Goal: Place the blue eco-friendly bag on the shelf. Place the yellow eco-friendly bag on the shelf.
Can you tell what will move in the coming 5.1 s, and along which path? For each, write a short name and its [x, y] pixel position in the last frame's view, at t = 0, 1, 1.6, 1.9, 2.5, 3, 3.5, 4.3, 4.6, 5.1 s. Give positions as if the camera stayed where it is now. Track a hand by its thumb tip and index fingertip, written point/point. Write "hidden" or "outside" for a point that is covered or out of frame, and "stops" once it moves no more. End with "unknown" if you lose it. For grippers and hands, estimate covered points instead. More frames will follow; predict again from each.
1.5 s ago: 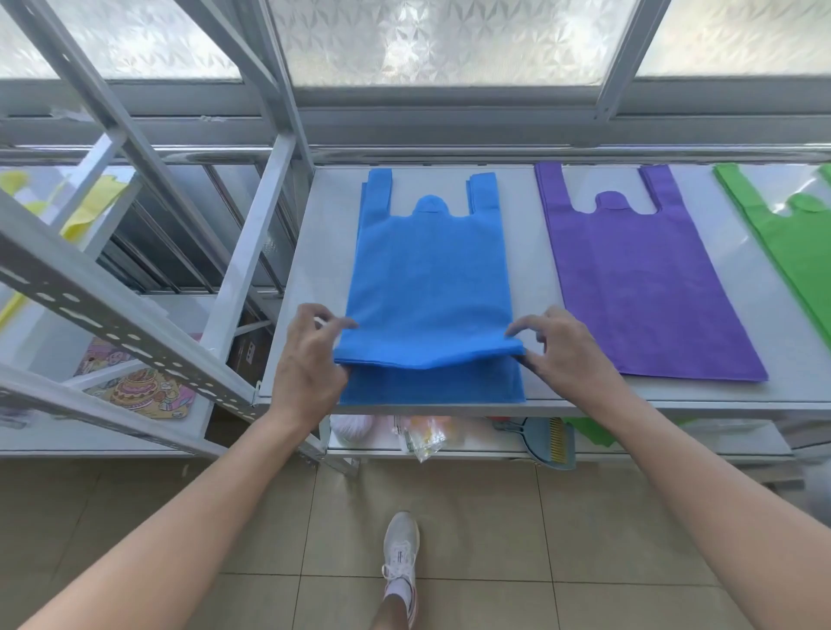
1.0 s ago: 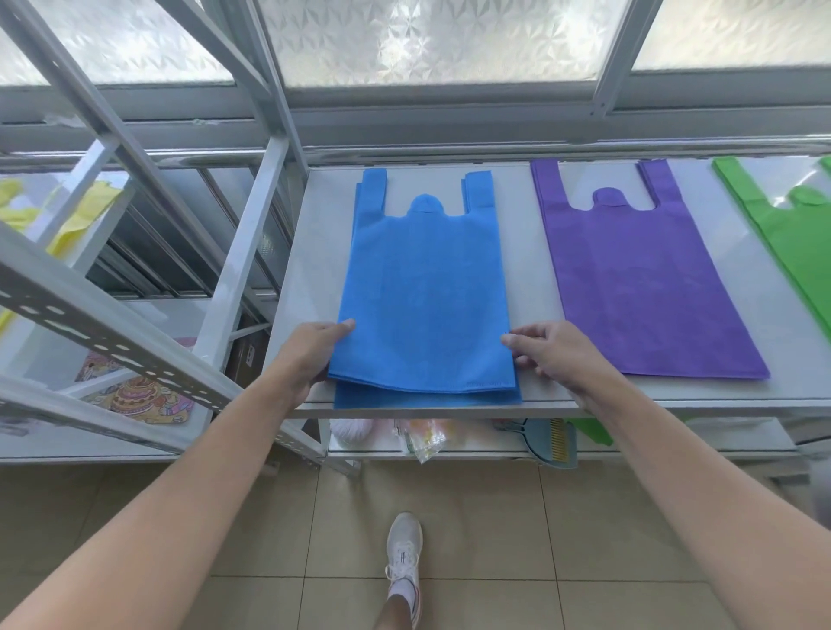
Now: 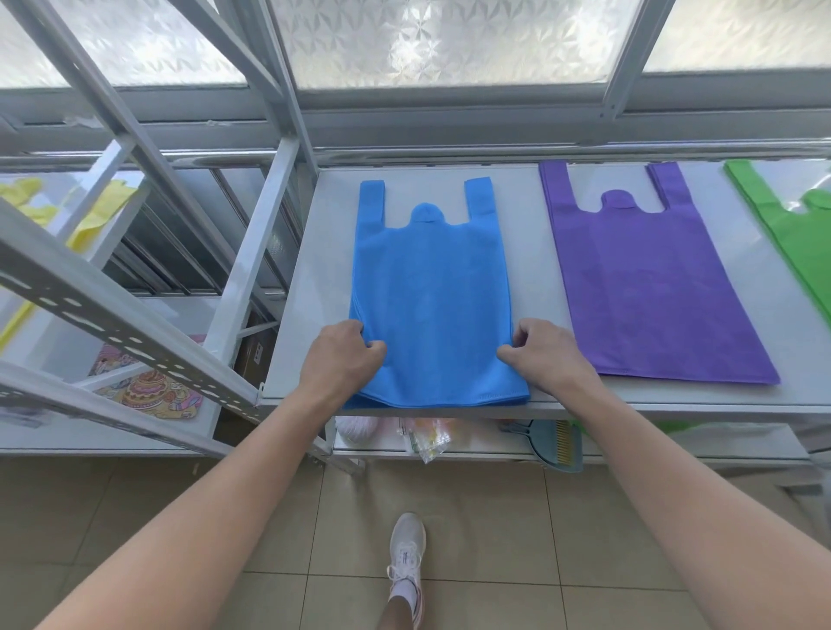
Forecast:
stack of blue fabric bags: [431, 301] [437, 317] [433, 314] [432, 307] [423, 287] [427, 271] [427, 271] [427, 271] [427, 271] hidden
left hand: [368, 343]/[352, 352] [403, 231]/[371, 202] [368, 258]/[367, 242] [358, 331]/[368, 321] [347, 317]/[354, 302] [332, 329]/[347, 274] outside outside outside outside
right hand: [507, 347]/[518, 352] [462, 226]/[485, 200] [465, 248]/[480, 208] [485, 317]/[481, 297] [475, 308]/[475, 286] [474, 312]/[478, 267] [228, 552]/[197, 338] outside outside outside/[21, 261]

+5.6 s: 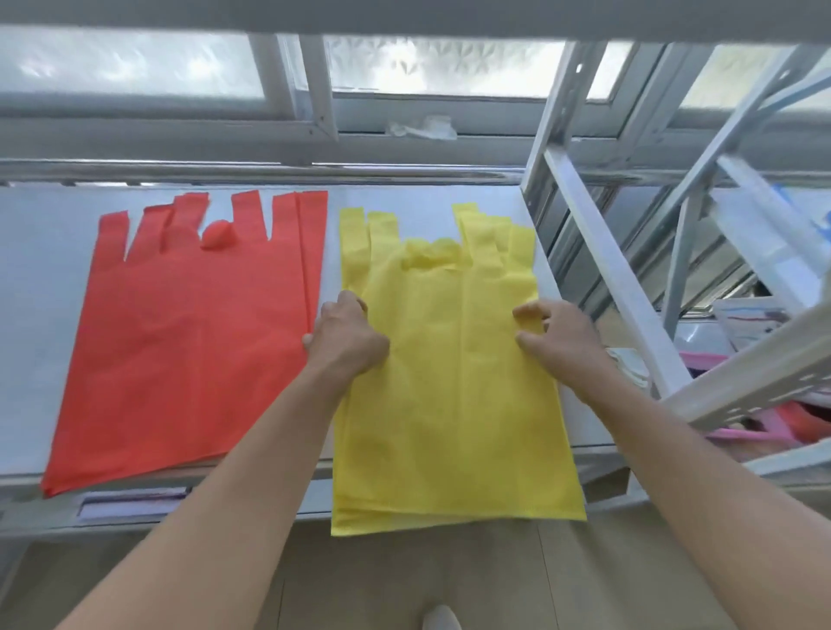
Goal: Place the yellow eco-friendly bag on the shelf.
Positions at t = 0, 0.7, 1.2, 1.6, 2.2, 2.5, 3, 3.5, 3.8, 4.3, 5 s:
stack of yellow fabric bags: [449, 364] [441, 364] [441, 371] [443, 372] [448, 376] [454, 383] [452, 392] [447, 360] [449, 358] [451, 358] [456, 355]
left hand: [377, 342]/[360, 309] [349, 273]/[356, 221] [364, 262]/[339, 232] [365, 260]/[352, 243] [369, 243]/[367, 238] [364, 253]/[372, 243] [383, 291]/[381, 287] [372, 222]/[381, 213] [385, 236]/[380, 229] [399, 237]/[376, 227] [393, 227]/[392, 222]
right hand: [524, 330]/[517, 308] [511, 251]/[495, 218] [475, 255]/[501, 257] [492, 254]/[491, 245] [523, 242]/[519, 242] [542, 260]/[540, 252] [512, 267]/[526, 229] [516, 205]/[511, 210] [503, 230]/[497, 229] [530, 245]/[536, 241] [504, 230]/[517, 228]

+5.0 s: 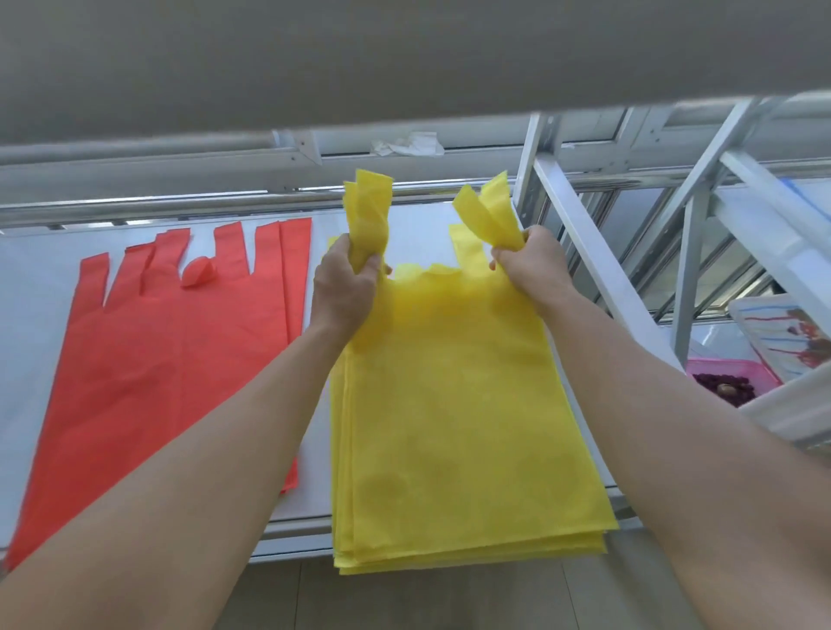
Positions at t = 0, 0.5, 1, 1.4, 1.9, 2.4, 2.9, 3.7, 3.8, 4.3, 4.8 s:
stack of yellow fabric bags: [452, 387] [436, 369] [429, 367] [432, 364] [430, 353] [424, 348] [425, 351] stops
left hand: [375, 257]/[374, 251] [350, 279]/[315, 234] [402, 454]/[329, 403] [362, 440]/[340, 395] [391, 480]/[397, 453] [378, 432]/[393, 429] [368, 474]/[385, 454] [358, 483]/[389, 456] [379, 496]/[391, 459] [355, 478]/[385, 457] [415, 505]/[405, 455]
right hand: [495, 251]/[509, 247] [485, 261]/[506, 232] [488, 435]/[546, 426] [527, 439]/[538, 420] [518, 474]/[504, 432] [515, 449]/[503, 438] [543, 468]/[537, 464] [529, 471]/[542, 472] [539, 461]/[544, 466] [549, 470]/[548, 471] [550, 461]/[548, 463]

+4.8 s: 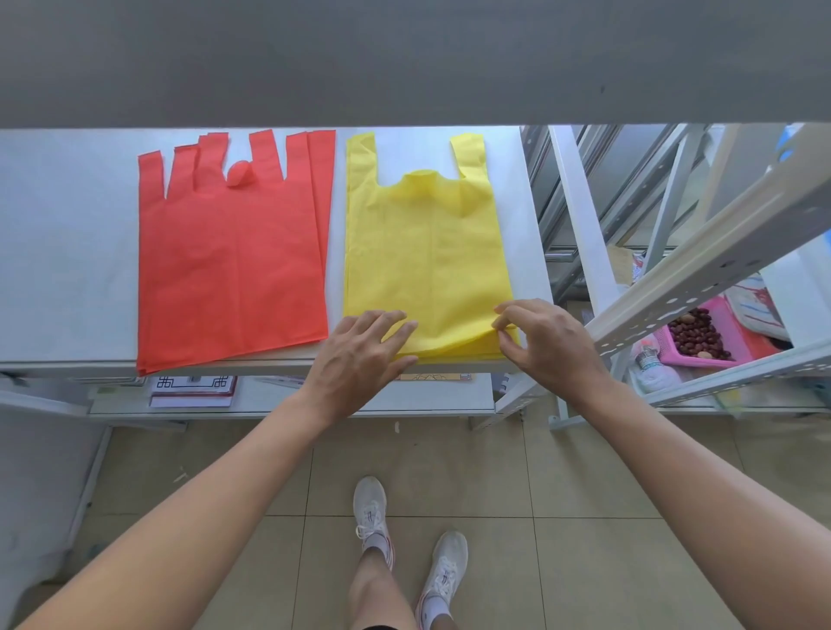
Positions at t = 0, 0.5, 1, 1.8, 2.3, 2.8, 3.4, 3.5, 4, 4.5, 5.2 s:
stack of yellow fabric bags: [427, 252] [428, 252] [429, 251] [427, 256] [425, 258] [425, 258] [420, 271] [418, 275] [416, 280] [424, 282] [426, 276]
left hand: [410, 353]/[405, 322] [375, 341]/[397, 331] [385, 360]/[397, 339] [377, 335]/[391, 328] [382, 357]/[391, 346] [386, 359]/[387, 342] [359, 363]/[367, 351] [347, 374]/[356, 352] [342, 291]/[328, 282] [371, 190]/[344, 190] [385, 146]/[398, 145]
right hand: [506, 332]/[504, 333] [508, 342]/[505, 343] [500, 354]/[502, 345] [509, 338]/[504, 333] [515, 348]/[508, 344] [509, 346]/[513, 350] [503, 331]/[521, 324] [504, 329]/[519, 317] [498, 314]/[504, 306] [477, 193]/[489, 196] [483, 141]/[467, 144]

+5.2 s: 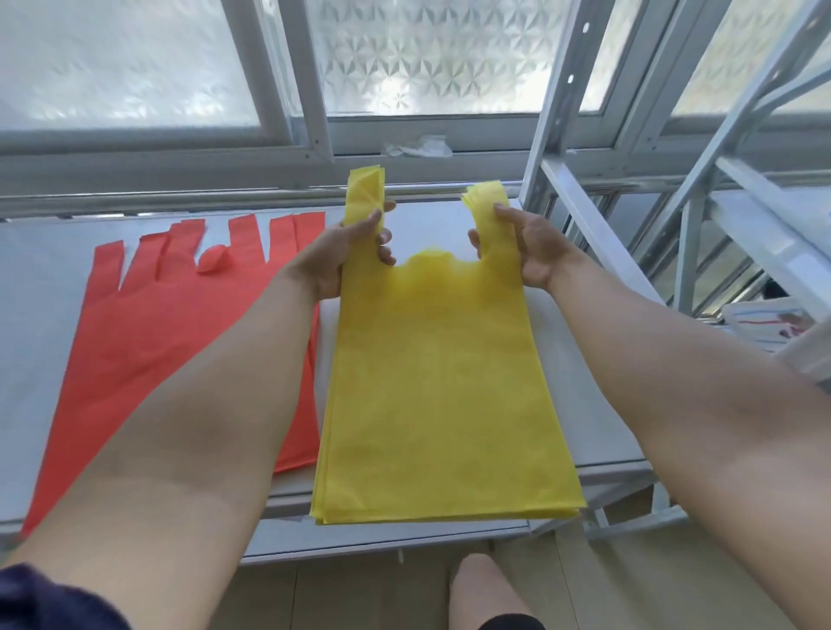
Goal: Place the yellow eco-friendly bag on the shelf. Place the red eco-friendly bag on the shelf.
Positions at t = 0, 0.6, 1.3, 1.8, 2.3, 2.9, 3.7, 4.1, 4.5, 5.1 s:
stack of yellow fabric bags: [439, 364] [437, 366] [436, 361] [442, 349] [445, 349] [437, 339] [449, 321] [449, 316] [450, 318] [455, 312]
left hand: [384, 217]/[397, 217] [393, 221]/[390, 229] [347, 339]/[348, 340] [358, 305]/[343, 268] [407, 298]/[383, 264] [406, 458]/[383, 415] [356, 440]/[387, 415] [389, 449]/[391, 414] [398, 442]/[389, 395] [145, 536]/[144, 476]
right hand: [492, 208]/[475, 212] [478, 212]/[460, 218] [527, 349]/[522, 343] [503, 300]/[521, 268] [447, 268]/[481, 241] [473, 428]/[491, 393] [578, 424]/[543, 397] [605, 449]/[550, 402] [579, 453]/[555, 404] [348, 514]/[335, 427]

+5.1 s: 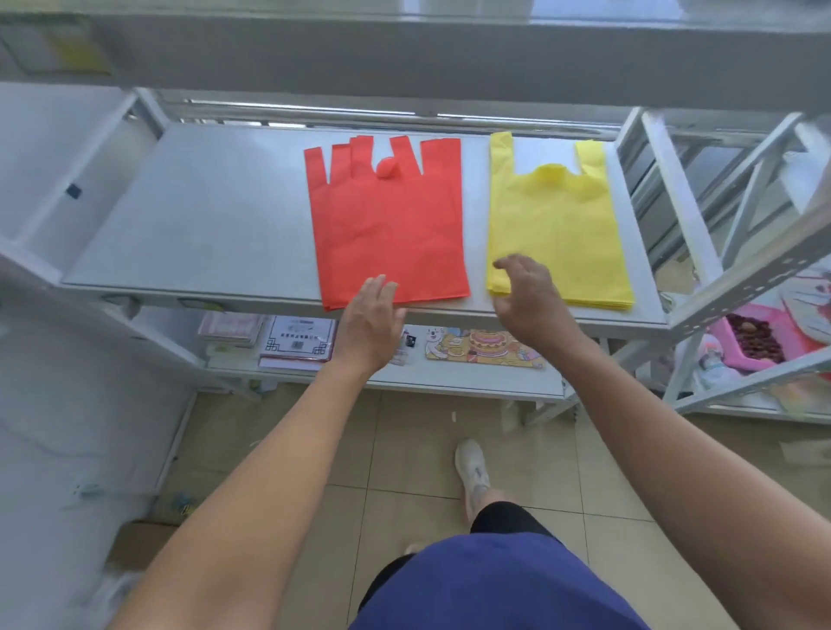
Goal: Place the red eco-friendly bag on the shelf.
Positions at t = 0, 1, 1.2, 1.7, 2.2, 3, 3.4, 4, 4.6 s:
stack of red fabric bags: [388, 225] [369, 232] [365, 229] [376, 226] [366, 253] [382, 265] [389, 272] [391, 272] [381, 264]
left hand: [399, 307]/[390, 283] [324, 277]/[313, 274] [311, 271]/[304, 259] [342, 278]/[314, 261] [318, 286]/[292, 275] [328, 196]/[322, 190] [329, 207]/[323, 184] [355, 196]/[356, 204] [314, 198]/[312, 198]
right hand: [510, 303]/[501, 267] [413, 278]/[428, 272] [420, 270]/[429, 261] [412, 274]/[440, 268] [420, 285]/[434, 274] [419, 190]/[426, 194] [438, 204]/[437, 205] [440, 208]/[439, 214] [429, 196]/[437, 197]

